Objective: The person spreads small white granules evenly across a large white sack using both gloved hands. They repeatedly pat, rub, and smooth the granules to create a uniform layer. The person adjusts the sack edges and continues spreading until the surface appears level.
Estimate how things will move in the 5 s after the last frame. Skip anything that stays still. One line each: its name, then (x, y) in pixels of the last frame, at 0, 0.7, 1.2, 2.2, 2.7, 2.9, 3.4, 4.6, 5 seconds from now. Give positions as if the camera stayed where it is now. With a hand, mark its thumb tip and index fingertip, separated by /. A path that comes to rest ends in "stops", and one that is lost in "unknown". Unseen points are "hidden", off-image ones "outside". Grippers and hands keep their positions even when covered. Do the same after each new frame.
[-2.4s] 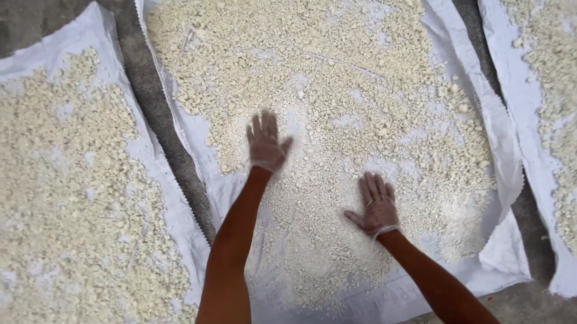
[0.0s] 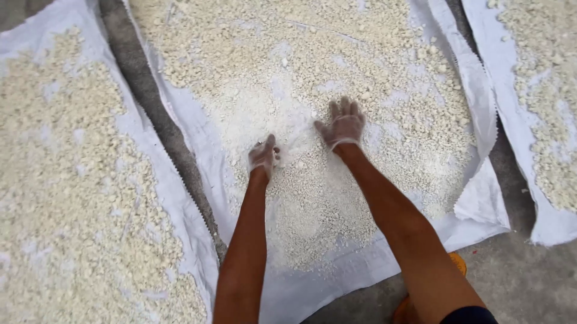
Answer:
large white woven sack: (311, 135) (311, 135) (311, 135) (311, 135) (311, 135) (311, 135) (311, 135) (311, 135) (303, 119)
left hand: (273, 136)/(273, 145) (297, 175)/(298, 170) (302, 155)/(301, 153) (296, 153)/(304, 161) (291, 143)/(287, 133) (298, 158)/(294, 156) (311, 164)/(312, 163) (316, 164)/(310, 163) (305, 158)/(294, 147)
right hand: (313, 122)/(332, 101) (320, 120)/(315, 123) (329, 137)/(329, 142) (333, 146)/(337, 134) (330, 152)/(336, 157) (330, 171)/(337, 158) (343, 153)/(346, 160) (342, 174)/(348, 176) (457, 118)/(481, 104)

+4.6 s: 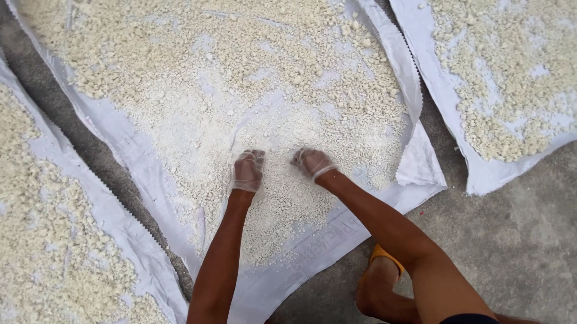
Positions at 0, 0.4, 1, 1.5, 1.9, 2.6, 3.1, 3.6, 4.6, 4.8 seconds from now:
large white woven sack: (248, 121) (240, 113) (231, 124) (243, 126) stops
crumbly white granules: (252, 121) (242, 115) (232, 120) (236, 116) (242, 118) (239, 118) (238, 126) (241, 124) (240, 120) (241, 119)
left hand: (265, 158)/(259, 158) (250, 155)/(237, 144) (220, 149)/(214, 143) (251, 152)/(242, 145) (294, 138)/(290, 125) (263, 142)/(279, 135) (264, 144)/(263, 143) (294, 184)/(300, 178) (263, 151)/(259, 148) (259, 145)/(260, 149)
right hand: (291, 165)/(298, 165) (388, 91)/(407, 75) (398, 70)/(404, 64) (370, 92)/(382, 79) (298, 139)/(304, 125) (263, 134)/(266, 110) (315, 140)/(317, 141) (336, 126)/(356, 117) (286, 154)/(292, 154) (293, 133)/(298, 129)

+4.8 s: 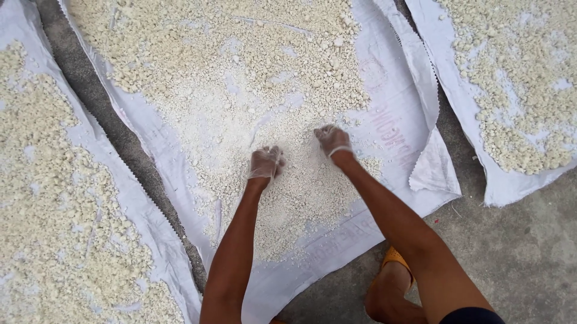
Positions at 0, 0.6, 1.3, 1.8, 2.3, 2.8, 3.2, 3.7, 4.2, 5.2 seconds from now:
crumbly white granules: (261, 121) (259, 125) (257, 116) (262, 126) (259, 125) (258, 126) (255, 130) (265, 133) (263, 136) (269, 133)
left hand: (277, 148)/(277, 152) (237, 139)/(211, 131) (280, 110)/(275, 97) (292, 136)/(293, 125) (250, 130)/(283, 127) (269, 131)/(269, 128) (291, 173)/(293, 158) (269, 155)/(266, 163) (257, 155)/(251, 158) (276, 149)/(274, 148)
right hand: (312, 137)/(316, 134) (336, 90)/(358, 67) (270, 118)/(267, 117) (284, 124)/(279, 110) (276, 140)/(276, 115) (300, 140)/(309, 128) (301, 152)/(309, 157) (279, 171)/(287, 158) (279, 174)/(291, 170) (316, 140)/(324, 143)

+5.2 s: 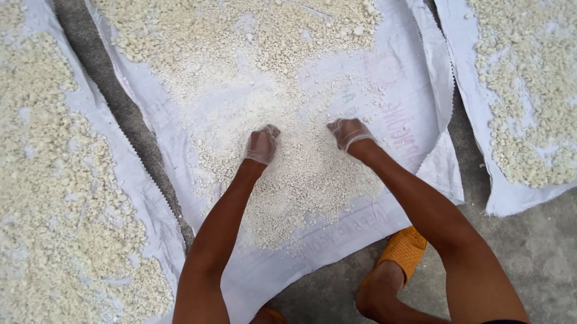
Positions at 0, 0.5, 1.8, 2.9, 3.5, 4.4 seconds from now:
left hand: (280, 135)/(278, 134) (290, 196)/(294, 172) (273, 149)/(262, 148) (276, 139)/(271, 133) (251, 141)/(251, 144) (251, 164)/(260, 158)
right hand: (324, 129)/(331, 133) (310, 164)/(313, 166) (325, 141)/(327, 140) (321, 140)/(319, 123) (280, 175)/(290, 171) (304, 129)/(298, 126)

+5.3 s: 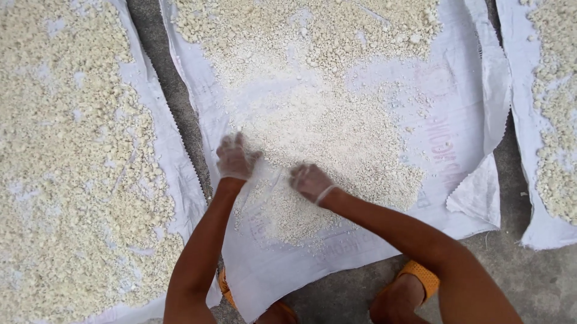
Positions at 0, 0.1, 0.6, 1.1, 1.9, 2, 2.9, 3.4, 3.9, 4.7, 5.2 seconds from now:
crumbly white granules: (316, 121) (314, 121) (316, 122) (322, 121) (321, 119) (320, 118) (325, 115) (328, 117) (326, 118) (338, 112) (338, 112)
left hand: (261, 151)/(241, 133) (277, 158)/(257, 136) (297, 134)/(296, 142) (297, 134)/(297, 135) (290, 135)/(289, 133) (294, 134)/(287, 132) (360, 199)/(352, 203) (331, 135)/(325, 134) (311, 131)/(309, 141) (267, 174)/(258, 161) (242, 255)/(218, 251)
right hand: (295, 178)/(297, 179) (308, 173)/(309, 172) (339, 120)/(343, 125) (360, 115)/(359, 117) (379, 170)/(382, 169) (378, 164)/(384, 165) (401, 149)/(410, 138) (353, 180)/(351, 163) (353, 139)/(361, 134) (465, 175)/(505, 153) (485, 199)/(486, 208)

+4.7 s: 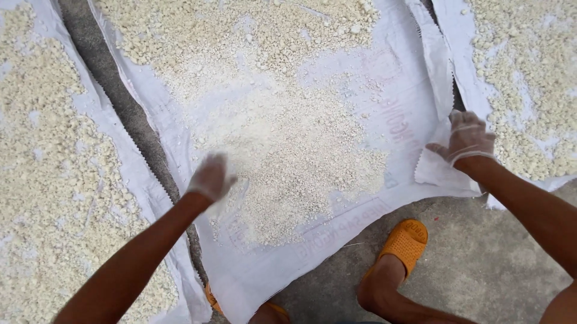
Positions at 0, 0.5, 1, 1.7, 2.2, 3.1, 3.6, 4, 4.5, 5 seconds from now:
large white woven sack: (288, 121) (286, 123) (301, 118) (352, 32) (304, 69) (243, 43) stops
crumbly white granules: (270, 117) (270, 117) (270, 117) (270, 117) (270, 117) (220, 16) (221, 1) (223, 18) (216, 22) (214, 21)
left hand: (237, 181)/(226, 170) (230, 264)/(207, 265) (206, 231)/(183, 229) (135, 256)/(113, 255) (178, 218)/(163, 228) (268, 89)/(271, 59) (251, 68)/(252, 71) (235, 79)/(236, 89) (226, 84)/(224, 86) (236, 101)/(236, 99)
right hand: (425, 149)/(457, 122) (447, 168)/(451, 176) (478, 142)/(484, 154) (501, 86)/(498, 102) (488, 150)/(497, 173) (285, 92)/(282, 81) (278, 63)/(277, 71) (267, 68)/(270, 77) (255, 91)/(261, 91) (270, 91)/(267, 92)

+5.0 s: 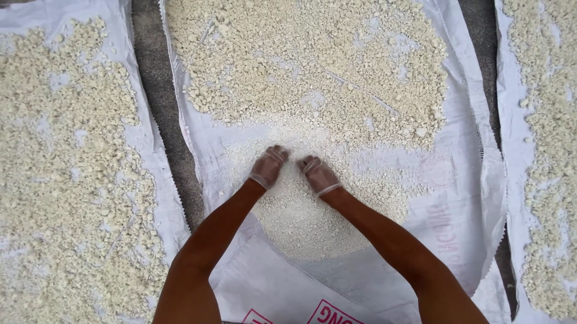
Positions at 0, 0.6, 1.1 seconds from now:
left hand: (285, 160)/(285, 158) (265, 149)/(263, 145) (267, 149)/(263, 140)
right hand: (321, 158)/(317, 157) (275, 172)/(267, 152) (311, 146)/(321, 139)

